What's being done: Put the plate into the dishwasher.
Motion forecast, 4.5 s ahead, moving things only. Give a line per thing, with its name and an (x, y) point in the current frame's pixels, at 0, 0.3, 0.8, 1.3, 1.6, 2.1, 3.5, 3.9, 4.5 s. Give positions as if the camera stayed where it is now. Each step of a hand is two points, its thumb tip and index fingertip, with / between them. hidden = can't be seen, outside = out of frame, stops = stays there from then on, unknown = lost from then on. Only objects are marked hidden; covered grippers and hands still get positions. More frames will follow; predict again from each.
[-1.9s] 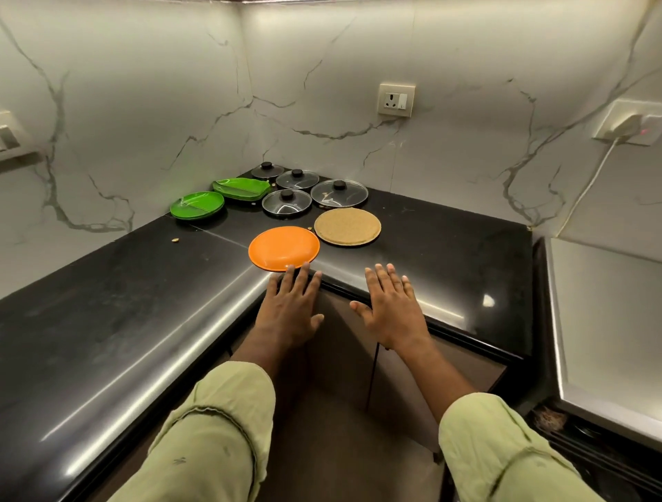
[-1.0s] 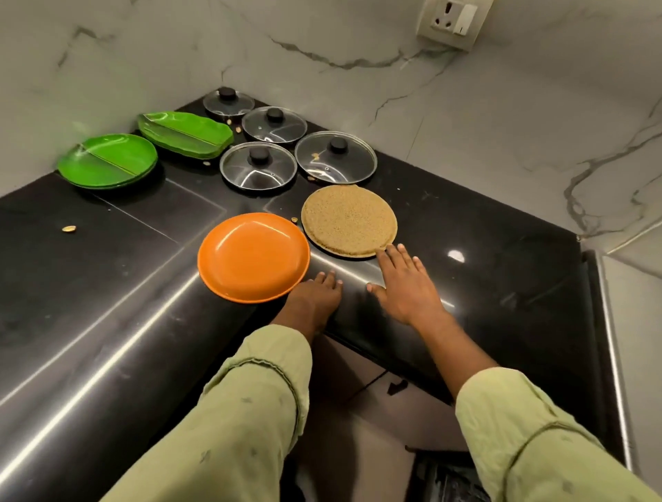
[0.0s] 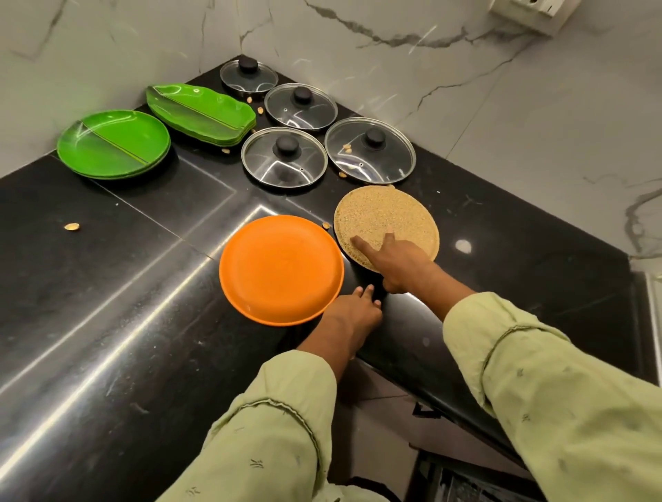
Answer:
tan speckled plate: (386, 228) (398, 217) (485, 231) (522, 327) (536, 369) (544, 475) outside outside outside
left hand: (347, 342)/(379, 293) (345, 343)/(378, 292) (360, 350)/(378, 295) (473, 396)/(468, 330) (514, 478)/(504, 402) outside outside outside outside
right hand: (385, 280)/(353, 235) (405, 244)/(395, 218) (506, 256)/(503, 260) (562, 376)/(560, 363) (585, 437)/(579, 422) outside outside outside outside

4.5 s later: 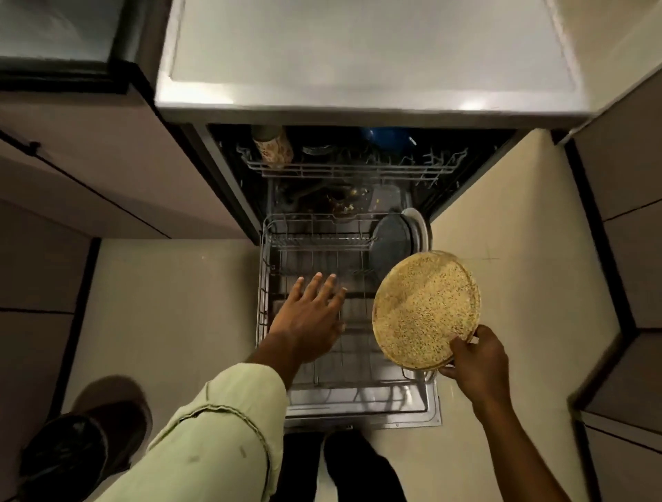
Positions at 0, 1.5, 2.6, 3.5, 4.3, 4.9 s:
tan speckled plate: (426, 309) (384, 247) stops
left hand: (345, 318)/(344, 279) (346, 296)/(353, 264) (337, 299)/(344, 271) (316, 382)/(314, 323) outside unknown
right hand: (448, 333)/(450, 328) (395, 243)/(404, 230) (369, 291)/(373, 274) (333, 353)/(368, 307) outside/(22, 500) outside

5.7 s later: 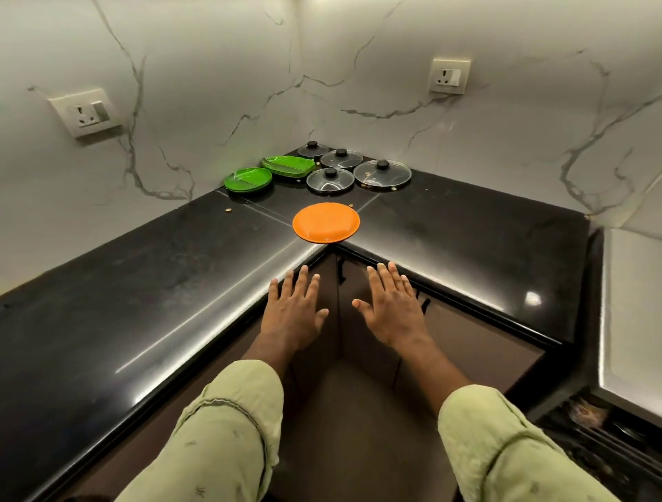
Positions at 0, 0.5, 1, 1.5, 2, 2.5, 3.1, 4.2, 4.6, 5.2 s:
orange plate: (326, 223) (326, 223) (326, 223) (326, 223) (318, 209) (363, 221) (416, 265) outside outside outside
left hand: (327, 306)/(316, 268) (317, 275)/(307, 245) (299, 273)/(299, 243) (300, 274)/(302, 242) (299, 272)/(303, 240) (319, 248)/(311, 222) (373, 267)/(359, 237) outside/(378, 499) outside outside
right hand: (356, 297)/(373, 262) (348, 261)/(354, 231) (334, 240)/(335, 215) (331, 240)/(319, 221) (323, 214)/(322, 208) (392, 236)/(386, 233) (453, 291)/(447, 289) outside outside outside

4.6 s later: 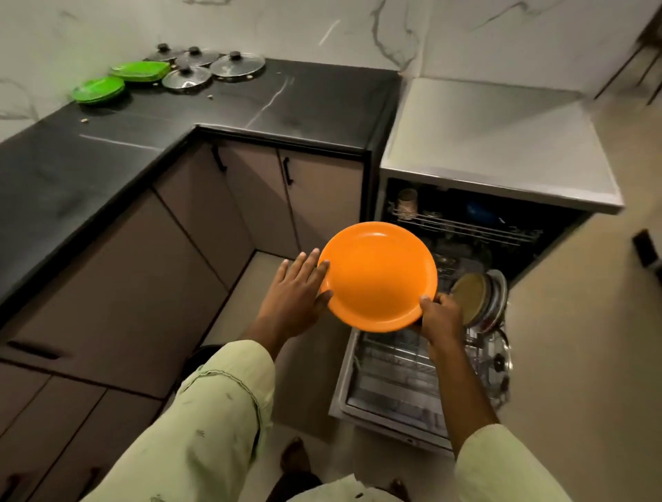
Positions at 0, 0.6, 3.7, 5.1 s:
orange plate: (378, 276) (472, 326) (461, 282) (460, 284)
left hand: (332, 290)/(324, 256) (439, 316)/(426, 286) (435, 327)/(440, 304) (423, 312)/(426, 289)
right hand: (422, 299)/(415, 299) (510, 347)/(504, 347) (473, 284)/(475, 288) (438, 314)/(453, 302)

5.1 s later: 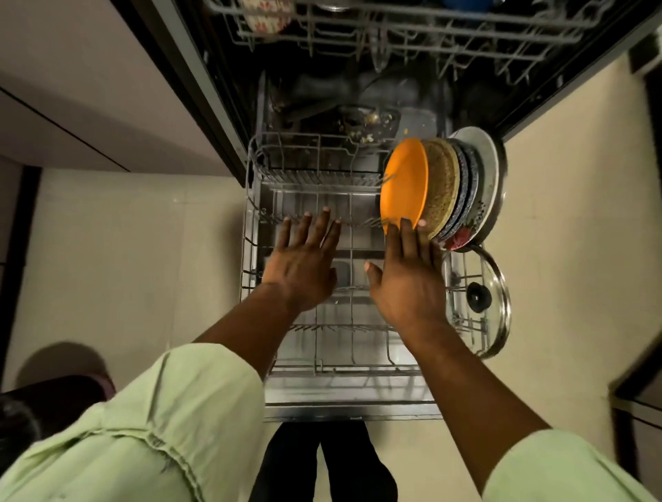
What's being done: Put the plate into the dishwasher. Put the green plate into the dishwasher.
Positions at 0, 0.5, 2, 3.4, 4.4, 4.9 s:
left hand: (338, 265)/(337, 211) (276, 389)/(234, 276) unknown
right hand: (369, 266)/(395, 228) (312, 350)/(389, 235) unknown

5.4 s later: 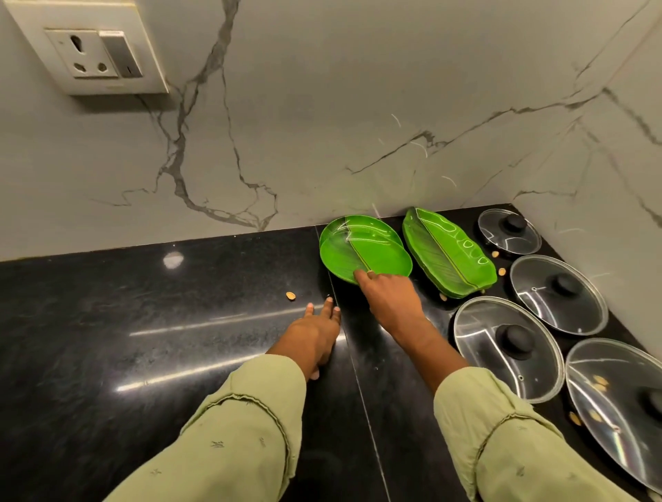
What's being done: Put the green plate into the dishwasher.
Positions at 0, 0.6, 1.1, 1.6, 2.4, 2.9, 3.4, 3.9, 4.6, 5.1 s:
round green leaf-pattern plate: (365, 253) (414, 320) (431, 453) outside hidden hidden hidden hidden outside outside
left hand: (307, 370)/(334, 302) (318, 372)/(339, 310) (293, 465)/(299, 384) outside unknown
right hand: (385, 304)/(372, 290) (409, 382)/(403, 365) outside/(405, 498) outside unknown

